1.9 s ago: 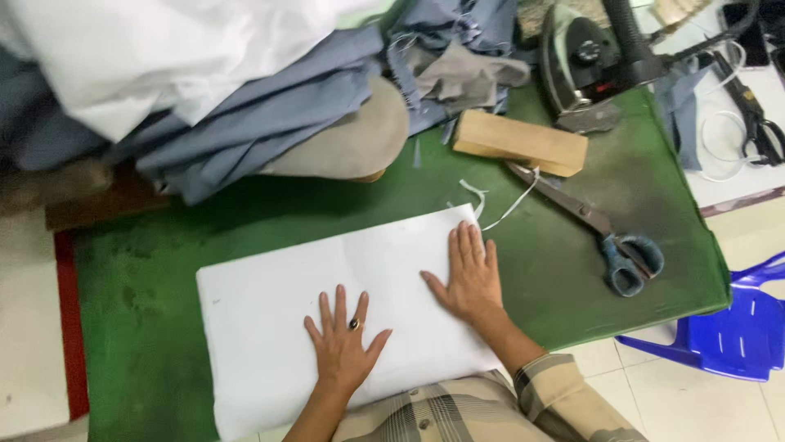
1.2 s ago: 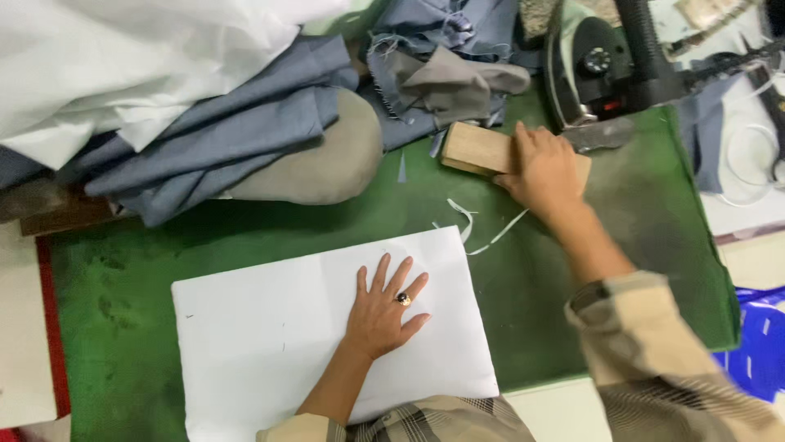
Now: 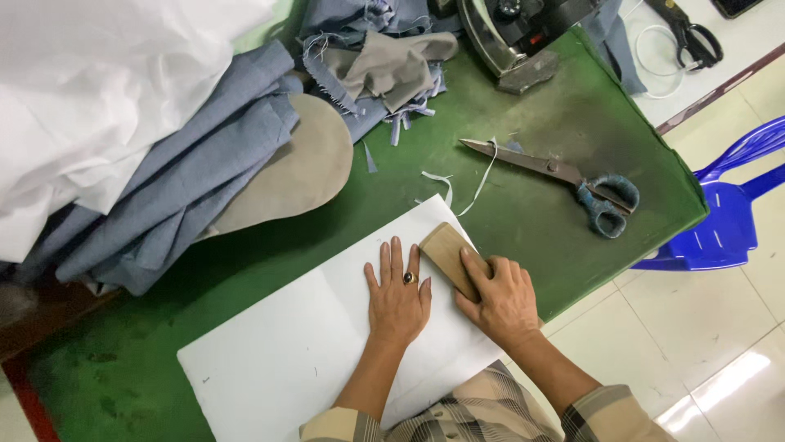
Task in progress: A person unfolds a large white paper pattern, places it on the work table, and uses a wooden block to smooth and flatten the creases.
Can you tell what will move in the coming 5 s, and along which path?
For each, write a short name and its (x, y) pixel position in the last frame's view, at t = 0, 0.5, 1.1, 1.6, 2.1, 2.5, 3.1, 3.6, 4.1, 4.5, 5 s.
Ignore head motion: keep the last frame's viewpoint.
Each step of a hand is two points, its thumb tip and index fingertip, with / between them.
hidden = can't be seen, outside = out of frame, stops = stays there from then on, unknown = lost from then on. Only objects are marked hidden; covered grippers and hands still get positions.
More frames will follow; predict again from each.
wooden block: (475, 276) (454, 246) (459, 253) (482, 267) (486, 253) (468, 212) (489, 268) (465, 215) (495, 292) (489, 279) (453, 197)
thin white scrap strips: (464, 192) (464, 192) (480, 58) (446, 85) stops
right hand: (458, 298)/(467, 257) (440, 258)/(451, 219) (492, 79)/(505, 73) (459, 285)/(452, 254) (463, 267)/(462, 239) (446, 224)/(444, 195) (470, 282)/(471, 250) (443, 232)/(447, 195) (477, 314)/(473, 280) (471, 298)/(465, 264) (436, 218)/(429, 180)

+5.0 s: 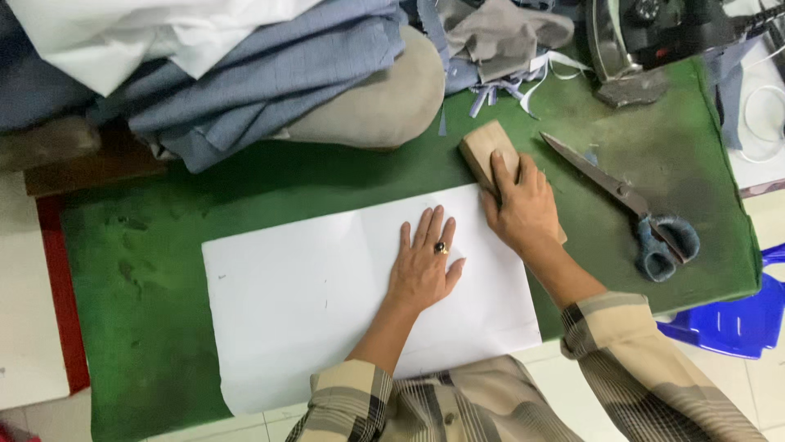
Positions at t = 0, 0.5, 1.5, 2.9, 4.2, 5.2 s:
wooden block: (512, 187) (525, 327) (456, 283) (214, 270) (270, 170) (270, 170)
left hand: (463, 266)/(453, 225) (463, 264)/(453, 224) (421, 235)/(430, 216) (355, 358)/(334, 329) (316, 343)/(296, 325) (318, 338)/(288, 319)
right hand: (488, 202)/(497, 161) (501, 336)/(521, 303) (444, 306)/(423, 289) (209, 293)/(180, 276) (315, 337)/(295, 301) (452, 263)/(470, 233)

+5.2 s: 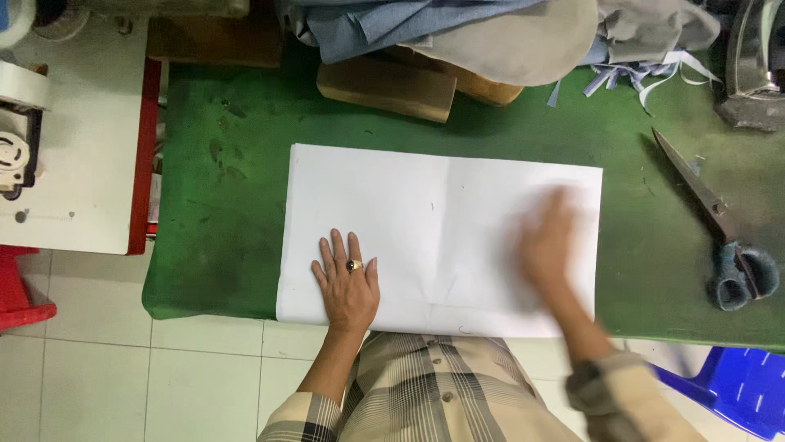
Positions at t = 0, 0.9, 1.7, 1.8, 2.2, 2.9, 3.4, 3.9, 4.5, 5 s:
left hand: (374, 266)/(352, 239) (375, 267)/(352, 240) (306, 193)/(295, 190) (304, 188)/(297, 187) (302, 186)/(295, 189) (302, 185)/(296, 189) (305, 184)/(294, 190) (307, 188)/(295, 193) (325, 195)/(294, 194) (320, 198)/(301, 201)
right hand: (524, 233)/(551, 208) (552, 241)/(602, 217) (518, 229)/(566, 203) (519, 229)/(566, 203) (568, 210)/(600, 213) (585, 200)/(594, 218) (572, 203)/(584, 211) (571, 206)/(604, 210) (574, 196)/(615, 196) (512, 201)/(547, 172)

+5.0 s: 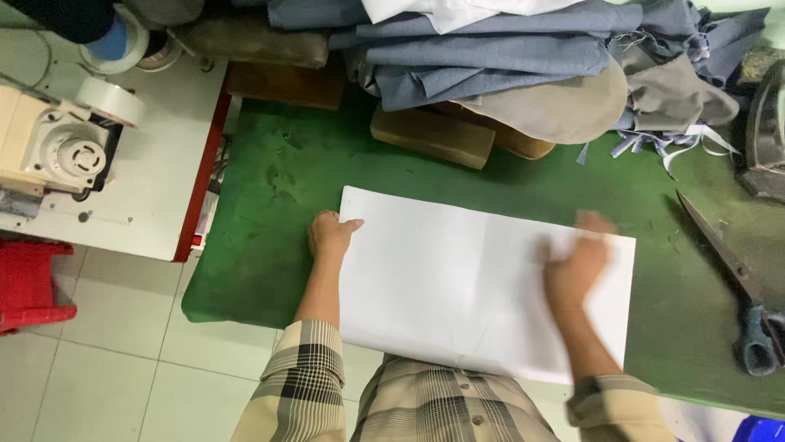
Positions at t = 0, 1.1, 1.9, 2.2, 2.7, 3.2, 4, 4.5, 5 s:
large folded white paper: (481, 289) (499, 288) (491, 289) (490, 290) (499, 287) (483, 284) stops
left hand: (361, 226)/(342, 228) (355, 229)/(351, 226) (361, 225)/(352, 224) (362, 226)/(350, 224) (362, 227)/(350, 222) (481, 298)/(468, 258) (495, 304)/(481, 259) (493, 308)/(478, 262) (496, 299)/(486, 258)
right hand: (545, 246)/(581, 222) (467, 280)/(499, 244) (463, 279)/(488, 236) (395, 290)/(400, 249) (508, 284)/(549, 250) (502, 282)/(541, 251) (542, 312)/(592, 282) stops

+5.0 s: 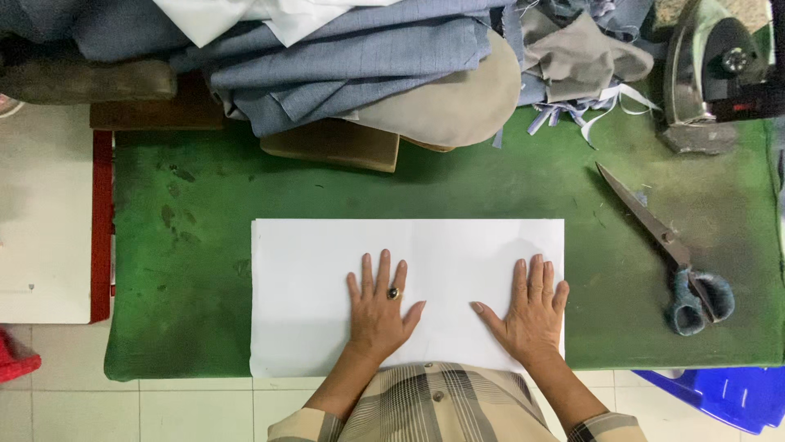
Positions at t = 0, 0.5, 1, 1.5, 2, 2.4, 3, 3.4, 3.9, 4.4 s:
wooden block: (330, 146) (330, 146) (331, 147) (493, 297) (506, 339) (546, 257) (519, 278) (572, 250) (578, 256) (520, 309)
left hand: (424, 308)/(407, 268) (450, 314)/(435, 268) (449, 313)/(436, 267) (436, 301)/(425, 264) (421, 294)/(422, 262) (441, 307)/(426, 262) (441, 306)/(426, 261) (441, 306)/(426, 261) (441, 307)/(426, 261) (432, 299)/(427, 262)
right hand: (476, 311)/(521, 269) (493, 273)/(539, 233) (339, 185)/(332, 139) (503, 341)/(503, 289) (464, 355)/(465, 320) (499, 263)/(512, 227) (496, 275)/(525, 240) (543, 245)/(583, 213) (549, 254)/(595, 221) (491, 331)/(477, 298)

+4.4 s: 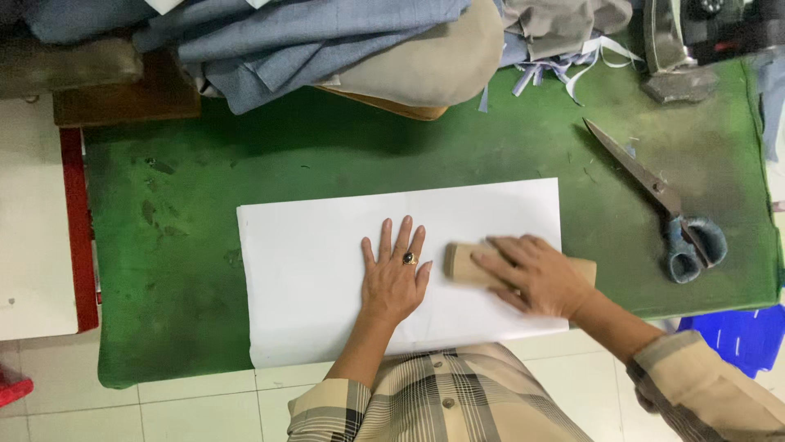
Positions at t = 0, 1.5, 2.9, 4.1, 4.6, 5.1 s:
large folded white paper: (405, 270) (405, 270) (405, 270) (413, 273) (412, 275) (426, 267)
wooden block: (520, 269) (380, 196) (372, 120) stops
left hand: (431, 270)/(423, 234) (334, 260)/(283, 241) (331, 260)/(283, 236) (266, 246)/(241, 241) (268, 239)/(257, 242) (276, 234)/(257, 242)
right hand: (493, 295)/(476, 263) (360, 231)/(333, 199) (478, 295)/(488, 242) (491, 275)/(504, 232) (536, 218)/(557, 216) (557, 200)/(563, 215)

